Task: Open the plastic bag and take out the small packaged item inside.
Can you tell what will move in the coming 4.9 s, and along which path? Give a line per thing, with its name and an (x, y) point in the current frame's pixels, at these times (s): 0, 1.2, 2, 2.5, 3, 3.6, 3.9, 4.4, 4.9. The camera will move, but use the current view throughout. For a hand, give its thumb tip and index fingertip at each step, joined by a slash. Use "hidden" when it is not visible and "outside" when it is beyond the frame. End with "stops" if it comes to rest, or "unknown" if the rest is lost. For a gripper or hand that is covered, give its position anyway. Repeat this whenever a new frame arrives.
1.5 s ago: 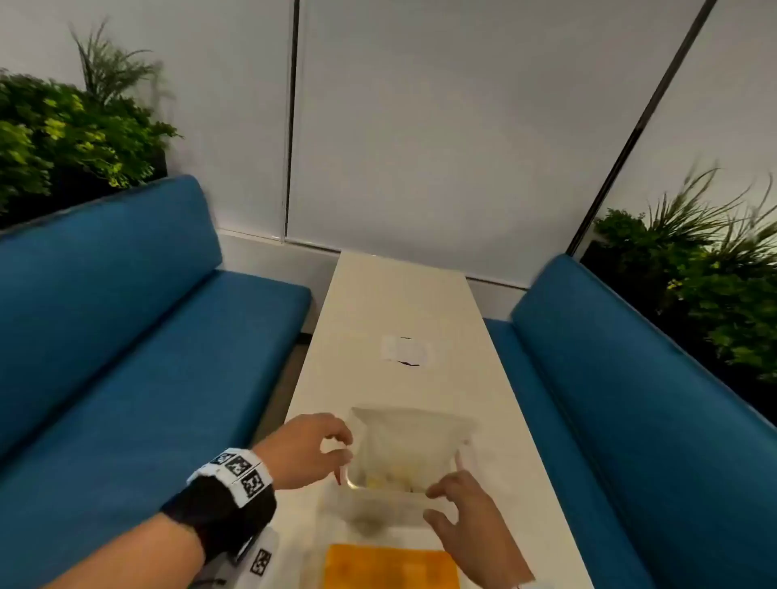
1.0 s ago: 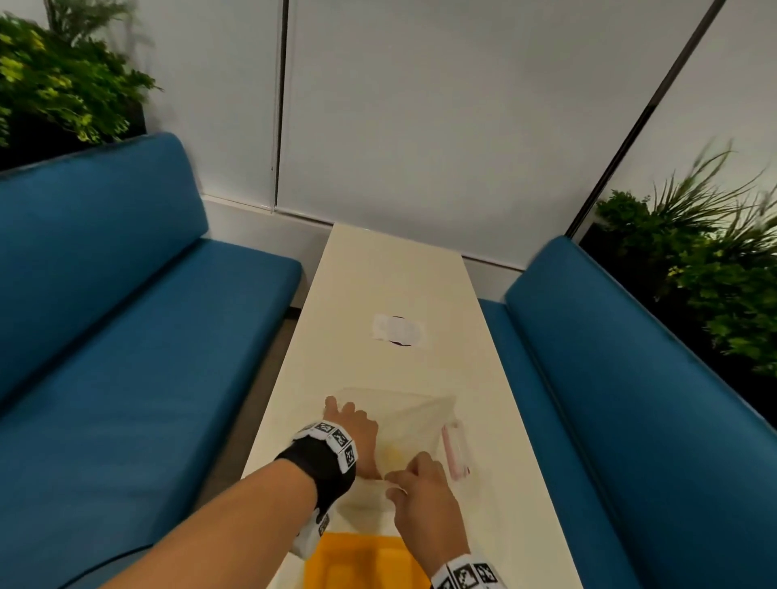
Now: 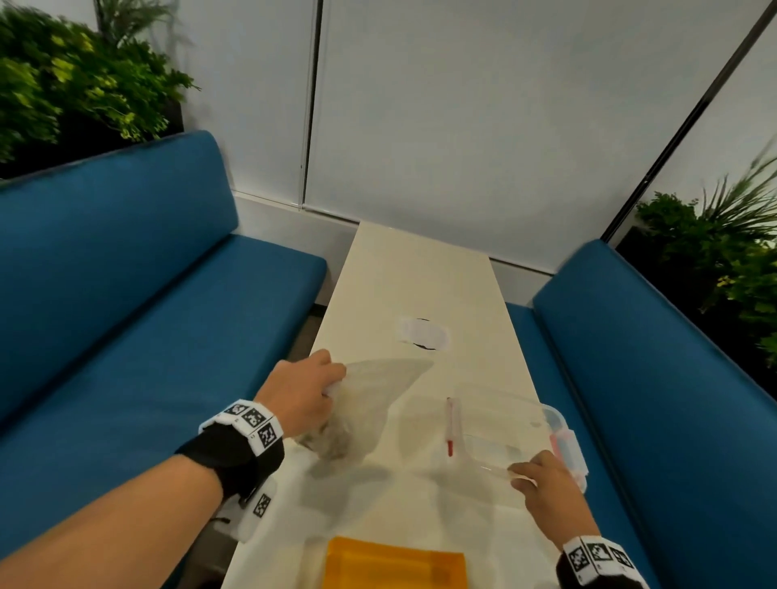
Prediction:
translucent plastic bag: (358, 407) (333, 450) (359, 473) (339, 463) (344, 408) (340, 444) (336, 451) (310, 454) (330, 458)
left hand: (317, 383)/(329, 386) (278, 383)/(279, 384) (392, 397)/(392, 399) (281, 385)/(279, 387) (298, 305)/(297, 318) (279, 440)/(296, 436) (298, 457)/(315, 454) (281, 422)/(302, 425) (316, 483)/(303, 456)
right hand: (517, 482)/(505, 476) (423, 394)/(425, 397) (425, 415)/(425, 418) (431, 411)/(434, 412) (419, 340)/(422, 349) (402, 479)/(397, 485) (411, 457)/(407, 454) (339, 460)/(348, 472) (379, 447)/(360, 441)

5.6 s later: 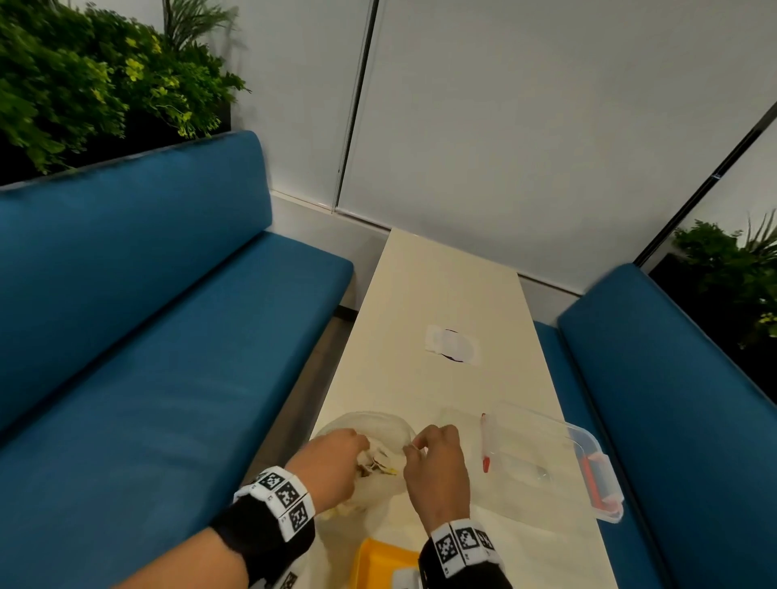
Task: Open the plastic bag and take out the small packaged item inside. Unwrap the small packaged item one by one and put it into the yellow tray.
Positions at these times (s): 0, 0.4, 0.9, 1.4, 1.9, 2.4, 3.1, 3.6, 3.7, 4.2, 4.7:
translucent plastic bag: (374, 455) (376, 448) (370, 452) (364, 456) (368, 459) (382, 453) (345, 464) stops
bunch of white and yellow tea bags: hidden hidden hidden hidden hidden (397, 463) (357, 462) (354, 495) (351, 500) (345, 516) (340, 529)
left hand: (351, 462)/(372, 443) (362, 484)/(373, 427) (373, 494)/(390, 471) (374, 488)/(393, 466) (397, 468)/(389, 470) (384, 464)/(400, 459) (358, 456)/(366, 438) (366, 487)/(384, 467) (363, 490)/(379, 476) (352, 470)/(378, 485) (345, 481)/(373, 501)
right hand: (409, 443)/(412, 448) (421, 445)/(421, 451) (422, 454)/(421, 461) (417, 452)/(416, 460) (424, 454)/(422, 459) (438, 446)/(439, 450) (420, 460)/(429, 439) (371, 500)/(357, 466) (369, 496)/(355, 469) (344, 507)/(347, 469) (355, 509)/(352, 498)

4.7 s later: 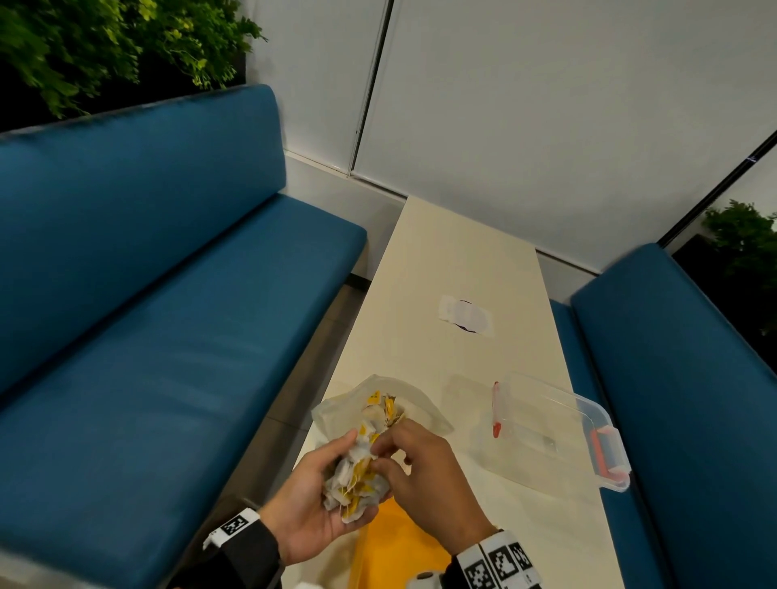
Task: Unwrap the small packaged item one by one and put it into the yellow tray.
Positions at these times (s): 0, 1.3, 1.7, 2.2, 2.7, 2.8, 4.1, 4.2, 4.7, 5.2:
bunch of white and yellow tea bags: (357, 479) (330, 516) (313, 533) (322, 523) (343, 514) (343, 515) (292, 506) (291, 507) (309, 511) (325, 510)
tea bag with yellow tag: hidden (403, 456) (405, 518) (386, 515) (381, 506) (379, 507) hidden hidden (378, 510) (378, 510)
tea bag with yellow tag: hidden (350, 548) (330, 583) (330, 583) (330, 583) (330, 583) (330, 583) (342, 572) (403, 519) (405, 532)
left hand: (363, 435)/(389, 455) (343, 481)/(363, 497) (341, 513)/(349, 517) (361, 530)/(348, 516) (372, 546)/(361, 522) (370, 550)/(358, 525) (318, 516)/(312, 500) (318, 515)/(311, 499) (335, 519)/(328, 501) (355, 526)/(345, 509)
right hand: (372, 461)/(369, 451) (415, 451)/(407, 447) (425, 513)/(410, 518) (401, 506)/(390, 506) (391, 498)/(388, 498) (390, 497)/(386, 498) (330, 563)/(332, 543) (327, 558)/(327, 539) (420, 508)/(402, 506) (404, 531)/(413, 533)

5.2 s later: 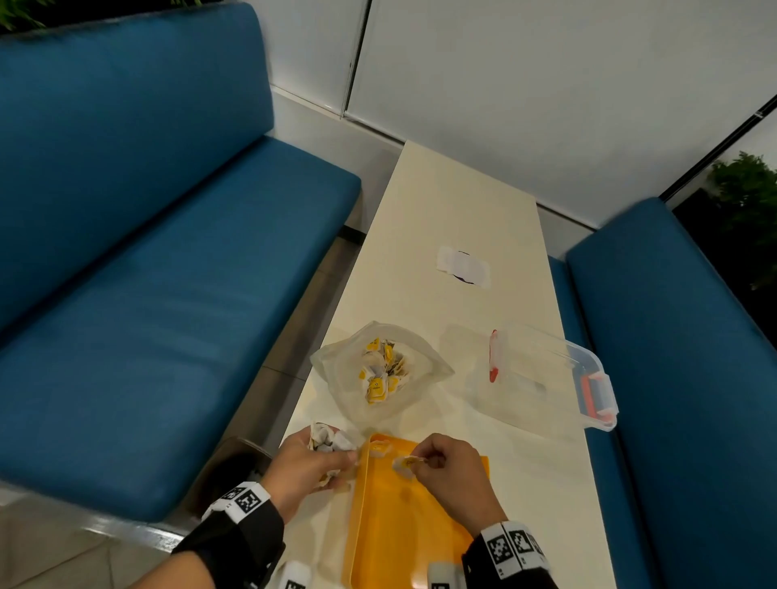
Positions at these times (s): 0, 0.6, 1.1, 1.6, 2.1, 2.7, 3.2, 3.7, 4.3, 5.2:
bunch of white and yellow tea bags: (328, 447) (337, 442) (346, 448) (346, 449) (340, 442) (328, 450) (336, 445) (341, 444) (336, 441) (328, 448)
tea bag with yellow tag: (404, 466) (383, 470) (381, 459) (380, 456) hidden hidden hidden hidden hidden hidden
tea bag with yellow tag: hidden hidden hidden hidden (359, 444) (369, 441) (377, 449) (375, 454) (378, 456) (400, 461)
left hand: (357, 460)/(346, 446) (364, 458)/(353, 445) (371, 470)/(358, 457) (370, 471)/(358, 455) (363, 467)/(358, 447) (355, 455)/(359, 437) (367, 459)/(362, 439) (365, 444)/(363, 441) (362, 438)/(365, 431) (353, 452)/(351, 449)
right hand: (405, 465)/(413, 466) (390, 472)/(384, 469) (390, 458)/(388, 456) (379, 460)/(381, 459) (363, 454)/(369, 432) (383, 437)/(384, 427) (382, 458)/(381, 443) (377, 458)/(370, 453) (389, 445)/(397, 447) (411, 451)/(417, 453)

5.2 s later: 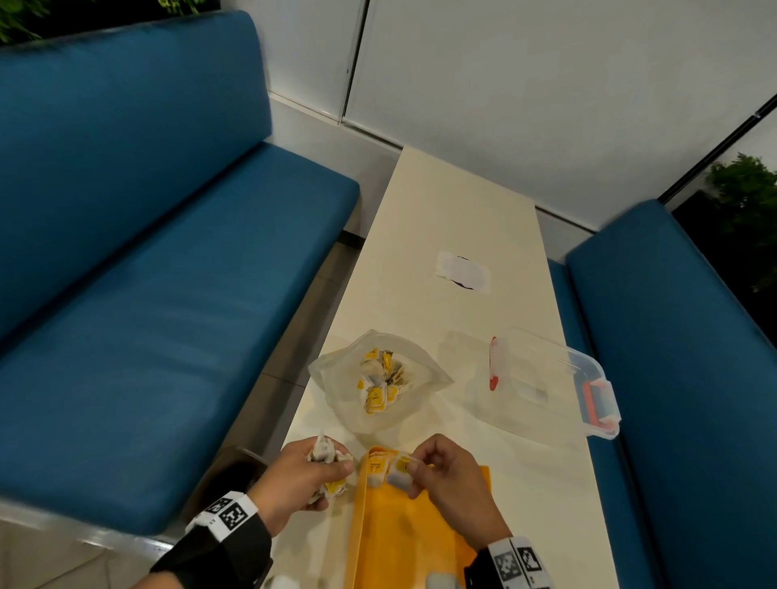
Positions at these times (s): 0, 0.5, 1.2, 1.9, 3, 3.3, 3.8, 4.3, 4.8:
bunch of white and yellow tea bags: (327, 461) (347, 463) (346, 466) (333, 471) (319, 463) (327, 459) (348, 462) (338, 456) (341, 459)
tea bag with yellow tag: (399, 474) (381, 495) (376, 473) hidden hidden hidden hidden hidden hidden
tea bag with yellow tag: hidden hidden hidden (361, 461) (375, 486) (373, 482) (385, 466) (376, 478) (389, 497)
left hand: (352, 465)/(349, 462) (376, 487)/(361, 471) (376, 494)/(363, 475) (353, 452)/(360, 455) (346, 464)/(344, 456) (349, 473)/(358, 453) (377, 474)/(370, 474) (361, 460)/(362, 463) (361, 469)/(357, 468)
right hand: (411, 463)/(417, 465) (386, 489)/(390, 486) (382, 477)/(382, 472) (364, 466)/(368, 445) (383, 485)/(373, 481) (382, 471)/(384, 470) (392, 466)/(394, 463) (404, 473)/(408, 470) (399, 500)/(401, 493)

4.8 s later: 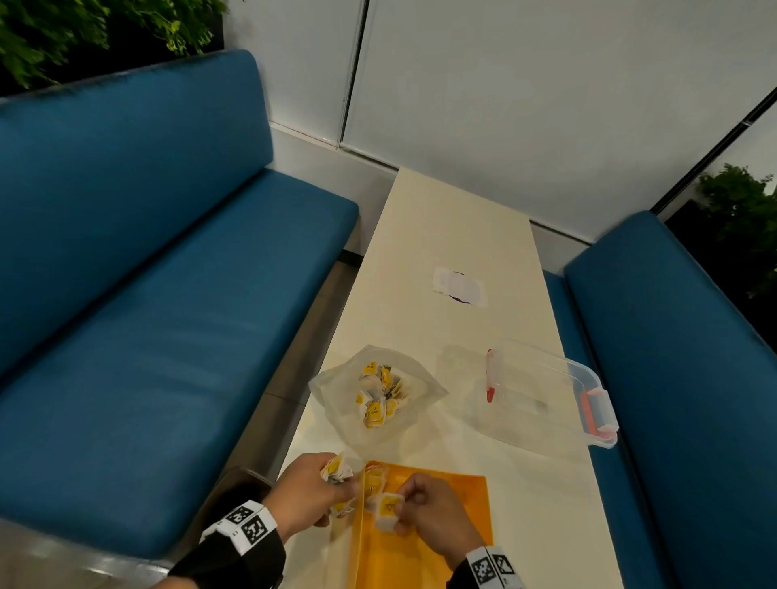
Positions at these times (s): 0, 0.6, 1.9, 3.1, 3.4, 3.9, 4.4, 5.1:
bunch of white and yellow tea bags: (340, 472) (349, 473) (349, 469) (358, 465) (358, 464) (335, 478) stops
tea bag with yellow tag: (388, 510) (373, 492) hidden hidden hidden (368, 489) (368, 489) hidden
tea bag with yellow tag: hidden hidden (364, 479) (389, 472) (389, 472) (379, 528) (369, 514) (367, 510)
left hand: (360, 481)/(357, 481) (369, 501)/(360, 490) (363, 482)/(355, 485) (382, 476)/(375, 476) (383, 471)/(374, 475) (359, 491)/(347, 493) (360, 504)/(346, 502) (360, 502)/(351, 491)
right hand: (398, 513)/(400, 505) (376, 500)/(379, 497) (363, 482)/(367, 464) (393, 472)/(393, 465) (392, 475)/(389, 475) (384, 533)/(385, 528) (368, 527)/(376, 511) (361, 508)/(380, 491)

